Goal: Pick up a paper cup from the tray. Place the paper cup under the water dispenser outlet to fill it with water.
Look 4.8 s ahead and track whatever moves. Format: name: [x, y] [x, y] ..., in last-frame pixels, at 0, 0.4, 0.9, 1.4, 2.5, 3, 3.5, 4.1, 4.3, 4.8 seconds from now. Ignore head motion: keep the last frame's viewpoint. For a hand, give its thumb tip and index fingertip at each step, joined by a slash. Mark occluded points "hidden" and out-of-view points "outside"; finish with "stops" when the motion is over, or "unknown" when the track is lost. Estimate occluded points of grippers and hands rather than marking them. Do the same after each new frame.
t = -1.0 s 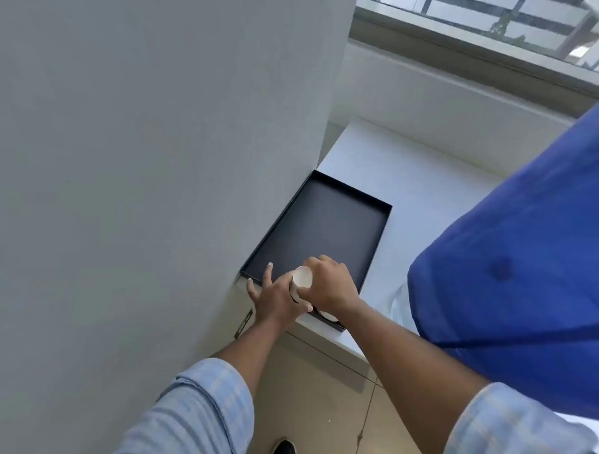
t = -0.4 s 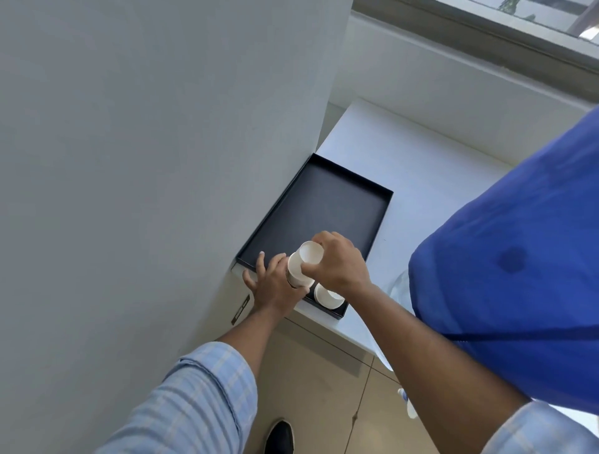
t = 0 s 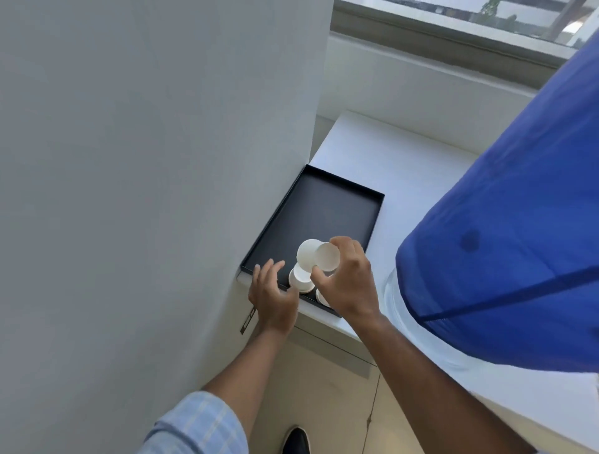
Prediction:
white paper cup: [318, 256] [327, 305] [347, 376] [381, 410] [406, 387] [409, 388] stops
left hand: [294, 287]/[285, 265] [310, 302]/[321, 292] [360, 403]/[337, 337] [384, 404]/[387, 368] [424, 385]/[424, 384] [421, 387]/[421, 388] [423, 386]/[425, 387] stops
right hand: [318, 270]/[331, 246] [317, 331]/[346, 300] [323, 393]/[371, 358] [369, 421]/[386, 404] [393, 393]/[412, 381] [393, 392]/[413, 380] [397, 401]/[414, 388] stops

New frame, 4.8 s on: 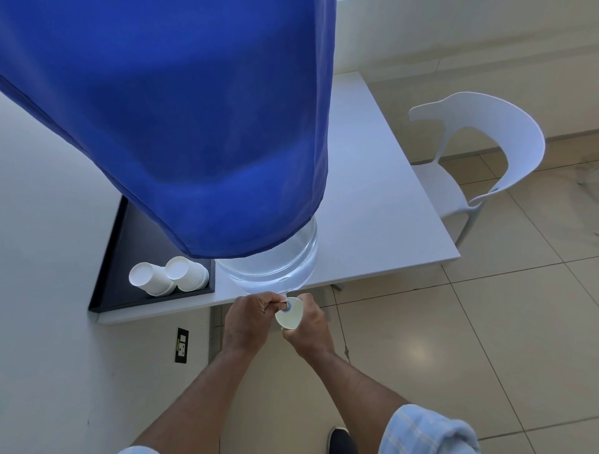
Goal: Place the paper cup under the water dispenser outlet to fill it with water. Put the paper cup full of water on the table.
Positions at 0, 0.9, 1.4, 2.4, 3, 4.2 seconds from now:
white paper cup: [289, 314] [291, 314] [292, 315] [297, 320] [348, 302] [351, 245]
left hand: [281, 303]/[285, 299] [283, 303]/[286, 301] [283, 302]/[284, 299] [290, 325]/[290, 304] [291, 318]/[291, 298] [288, 322]/[289, 299]
right hand: [283, 329]/[293, 307] [284, 329]/[293, 308] [286, 330]/[295, 308] [289, 331]/[299, 313] [335, 315]/[353, 293] [338, 255]/[359, 239]

